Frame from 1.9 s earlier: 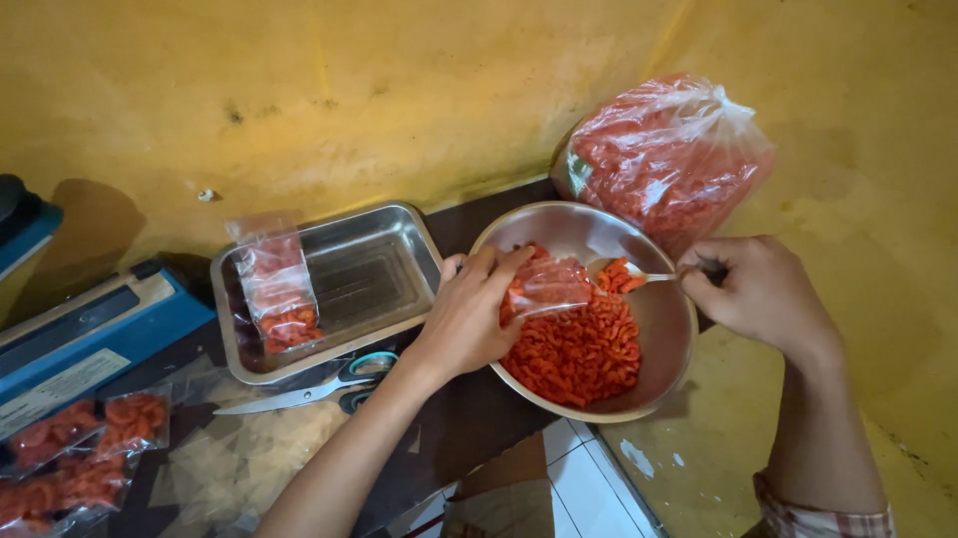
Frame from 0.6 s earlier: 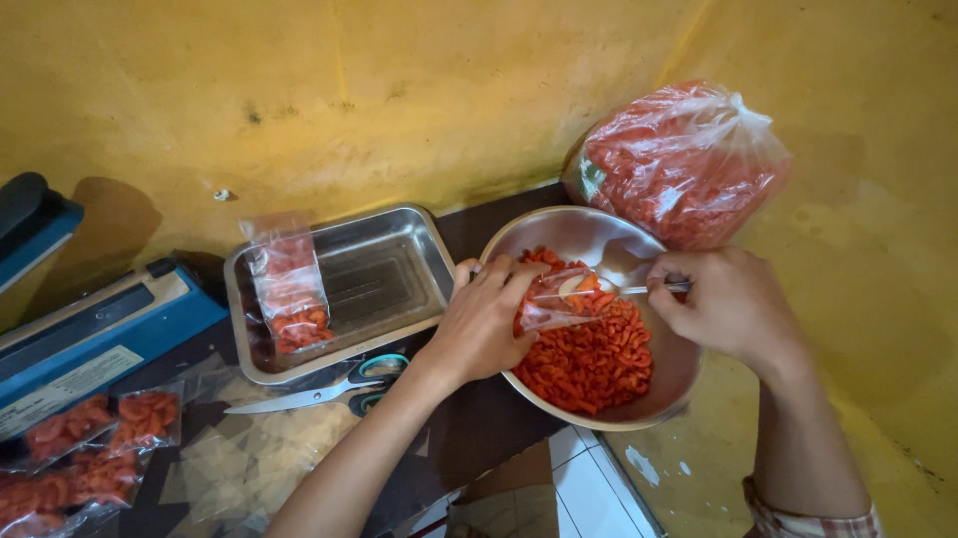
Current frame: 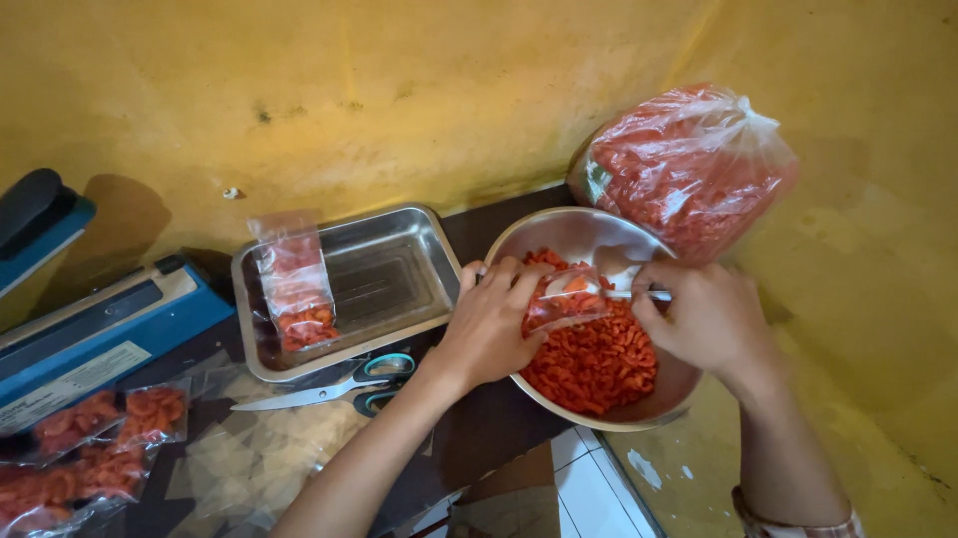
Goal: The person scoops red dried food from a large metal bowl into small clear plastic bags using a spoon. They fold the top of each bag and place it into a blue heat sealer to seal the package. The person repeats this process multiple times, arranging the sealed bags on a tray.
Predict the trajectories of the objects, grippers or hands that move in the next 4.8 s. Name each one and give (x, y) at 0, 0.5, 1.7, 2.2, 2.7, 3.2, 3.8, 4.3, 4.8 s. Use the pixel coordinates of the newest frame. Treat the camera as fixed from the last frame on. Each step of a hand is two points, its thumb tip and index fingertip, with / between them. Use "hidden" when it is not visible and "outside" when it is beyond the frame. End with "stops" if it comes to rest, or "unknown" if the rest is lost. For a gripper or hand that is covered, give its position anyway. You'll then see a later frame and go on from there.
metal spoon: (621, 294) (612, 290) (603, 331) (607, 329) (617, 325) (663, 274) (577, 331) (575, 340) (572, 348)
small clear bag of red snacks: (563, 299) (560, 293) (555, 285) (557, 288) (558, 287) (554, 289) (550, 287) (470, 302) (224, 331)
left hand: (545, 336)/(548, 271) (545, 329)/(541, 261) (543, 322)/(535, 258) (541, 324)/(535, 257) (542, 323)/(536, 260) (540, 323)/(535, 259) (545, 318)/(535, 262) (498, 340)/(480, 270) (201, 322)/(203, 314)
right hand: (641, 295)/(640, 289) (629, 293)/(631, 288) (620, 329)/(622, 325) (631, 327)/(631, 323) (639, 325)/(642, 321) (687, 284)/(690, 278) (593, 331)/(601, 322) (502, 299)/(504, 294) (235, 314)/(246, 313)

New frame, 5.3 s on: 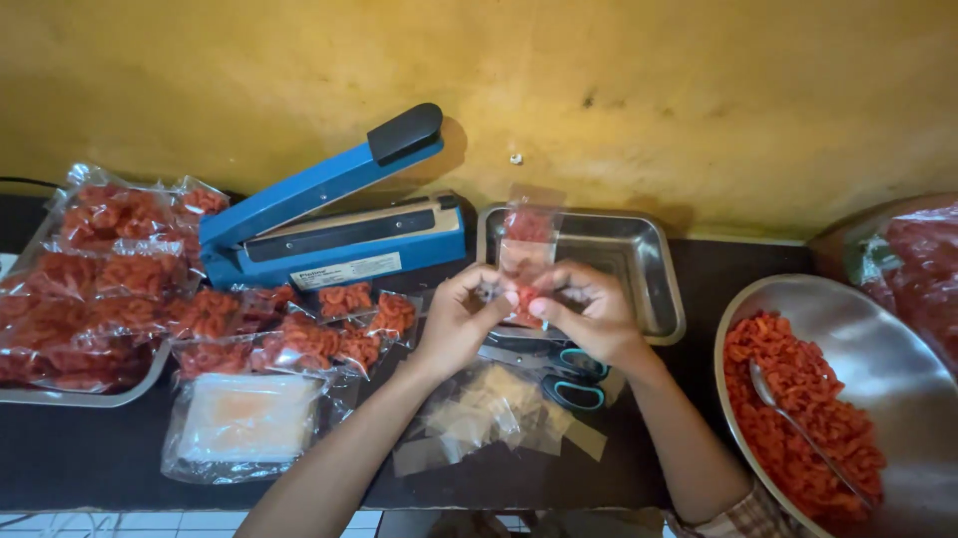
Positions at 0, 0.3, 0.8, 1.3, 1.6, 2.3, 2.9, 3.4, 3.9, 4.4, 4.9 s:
small clear bag of red snacks: (524, 293) (525, 295) (522, 298) (521, 302) (520, 303) (532, 294) (570, 284) (549, 275) (551, 264) (574, 257) (579, 254)
left hand: (514, 300)/(513, 294) (528, 309)/(522, 296) (510, 289)/(516, 286) (523, 304)/(513, 290) (514, 299)/(511, 282) (526, 308)/(525, 294) (514, 310)/(508, 287) (539, 335)/(518, 314) (544, 334)/(522, 310) (537, 340)/(518, 305) (533, 340)/(515, 304)
right hand: (539, 304)/(539, 293) (546, 296)/(538, 281) (531, 305)/(530, 288) (534, 313)/(527, 296) (532, 313)/(530, 295) (546, 296)/(545, 282) (581, 275)/(577, 273) (566, 267)/(564, 268) (562, 255)/(559, 258) (581, 249)/(572, 245) (590, 250)/(583, 248)

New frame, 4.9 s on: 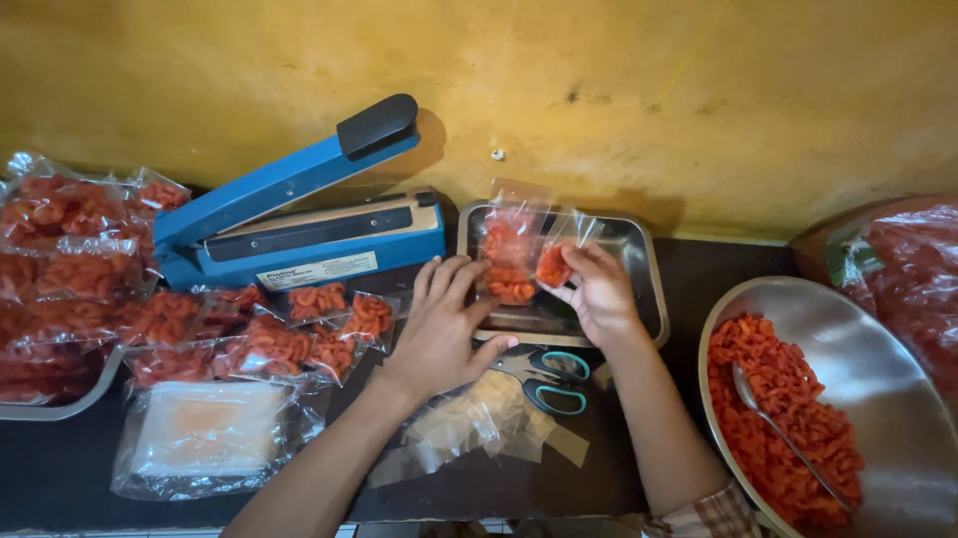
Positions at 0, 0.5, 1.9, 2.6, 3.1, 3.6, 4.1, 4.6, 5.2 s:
small clear bag of red snacks: (560, 256) (580, 254) (507, 287) (502, 286) (477, 276) (481, 286) (483, 288) (488, 291) (496, 292)
left hand: (511, 345)/(492, 307) (514, 339)/(488, 296) (495, 304)/(493, 298) (493, 300)/(494, 291) (478, 289)/(479, 266) (488, 318)/(479, 295) (484, 320)/(478, 299) (483, 314)/(481, 301) (480, 315)/(473, 307)
right hand: (571, 251)/(564, 250) (590, 246)/(587, 243) (515, 303)/(517, 288) (524, 299)/(520, 297) (501, 286)/(494, 281) (502, 289)/(496, 288) (497, 301)/(495, 294) (501, 304)/(505, 296) (499, 315)/(496, 300)

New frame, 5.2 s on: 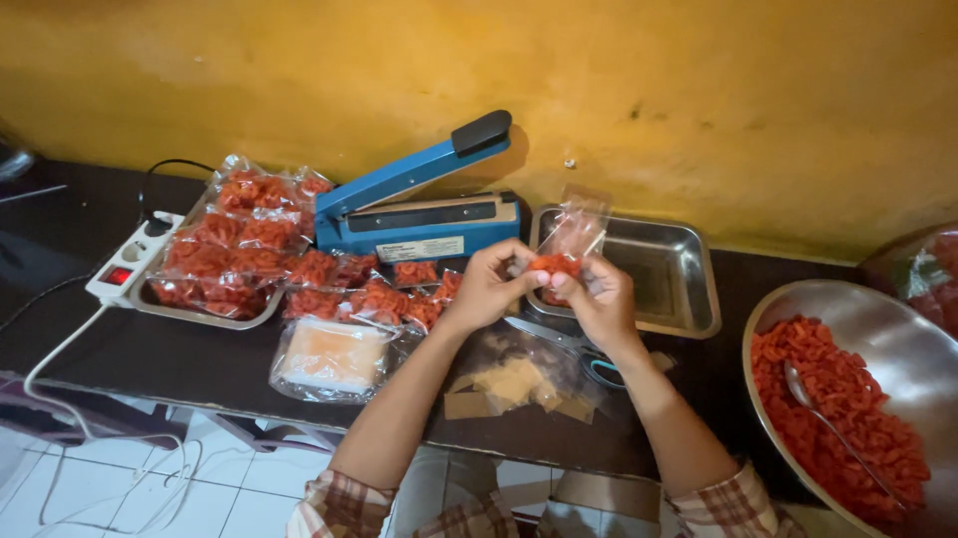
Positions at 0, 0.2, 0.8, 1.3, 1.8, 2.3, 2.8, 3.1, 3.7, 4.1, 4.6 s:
small clear bag of red snacks: (558, 260) (560, 258) (559, 251) (559, 260) (564, 254) (644, 224) (587, 250) (569, 256) (569, 257) (571, 269) (569, 285)
left hand: (543, 278)/(538, 271) (542, 269)/(540, 265) (548, 269)/(548, 263) (552, 281)/(550, 262) (552, 275)/(545, 230) (557, 283)/(553, 261) (571, 276)/(561, 244) (557, 270)/(557, 265) (555, 266)/(549, 252) (555, 279)/(560, 267) (553, 294)/(556, 285)
right hand: (559, 278)/(558, 267) (557, 278)/(561, 260) (562, 270)/(567, 250) (564, 274)/(565, 253) (566, 274)/(558, 254) (638, 245)/(637, 234) (589, 269)/(585, 255) (575, 271)/(569, 269) (571, 272)/(567, 269) (563, 280)/(565, 267) (560, 290)/(562, 278)

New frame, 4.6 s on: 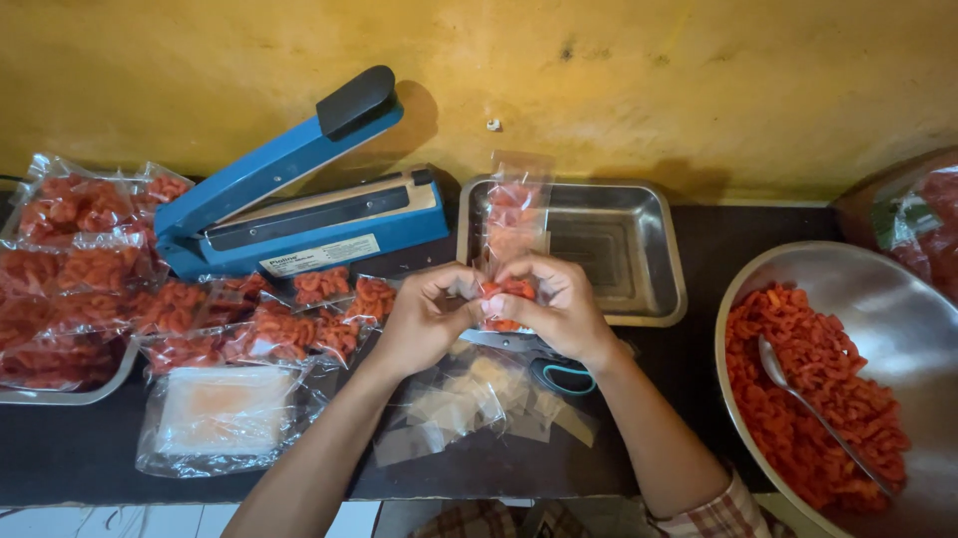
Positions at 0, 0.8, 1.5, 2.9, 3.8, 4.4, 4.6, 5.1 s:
left hand: (489, 307)/(492, 296) (491, 300)/(485, 284) (503, 301)/(504, 293) (473, 268)/(480, 277) (510, 301)/(503, 287) (493, 294)/(503, 282) (498, 287)/(502, 273) (489, 285)/(482, 293)
right hand: (496, 304)/(497, 288) (510, 302)/(505, 284) (510, 299)/(512, 299) (515, 267)/(506, 265) (528, 261)/(519, 255) (521, 270)/(517, 268) (515, 274)/(508, 269) (518, 282)/(521, 278)

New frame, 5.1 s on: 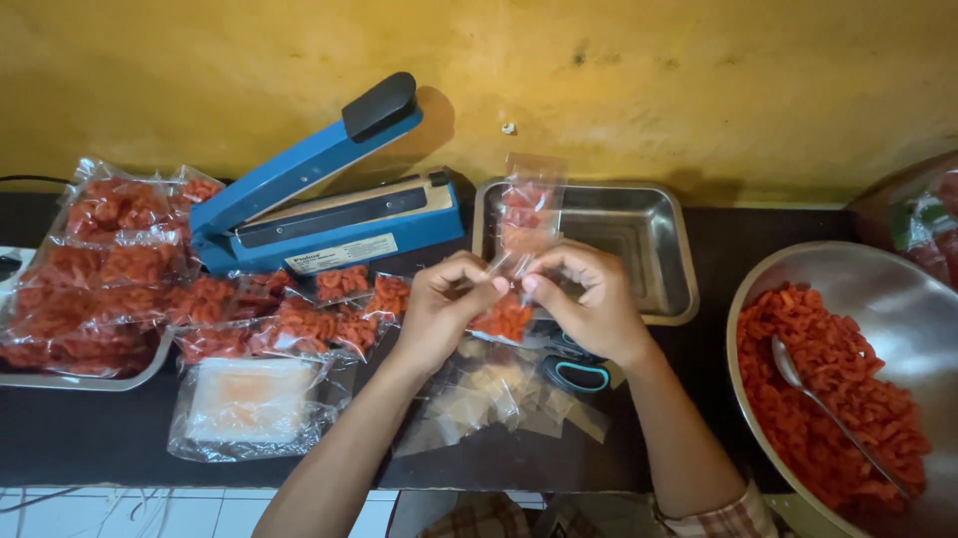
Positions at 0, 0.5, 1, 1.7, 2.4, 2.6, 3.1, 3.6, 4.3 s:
small clear bag of red snacks: (506, 305) (516, 295) (564, 287) (506, 293) (505, 285) (505, 273) (507, 320) (510, 280) (513, 262)
left hand: (501, 285)/(495, 293) (511, 294)/(505, 237) (426, 253)/(425, 218) (505, 298)/(509, 279) (520, 305)/(518, 279) (501, 288)/(498, 258) (513, 313)/(512, 295) (485, 276)/(490, 270) (493, 282)/(492, 269)
right hand: (530, 282)/(533, 278) (528, 293)/(532, 275) (544, 284)/(536, 275) (537, 280)/(535, 269) (536, 278)/(531, 273) (541, 275)/(539, 273) (528, 313)/(522, 304) (529, 276)/(525, 271) (535, 273)/(534, 246)

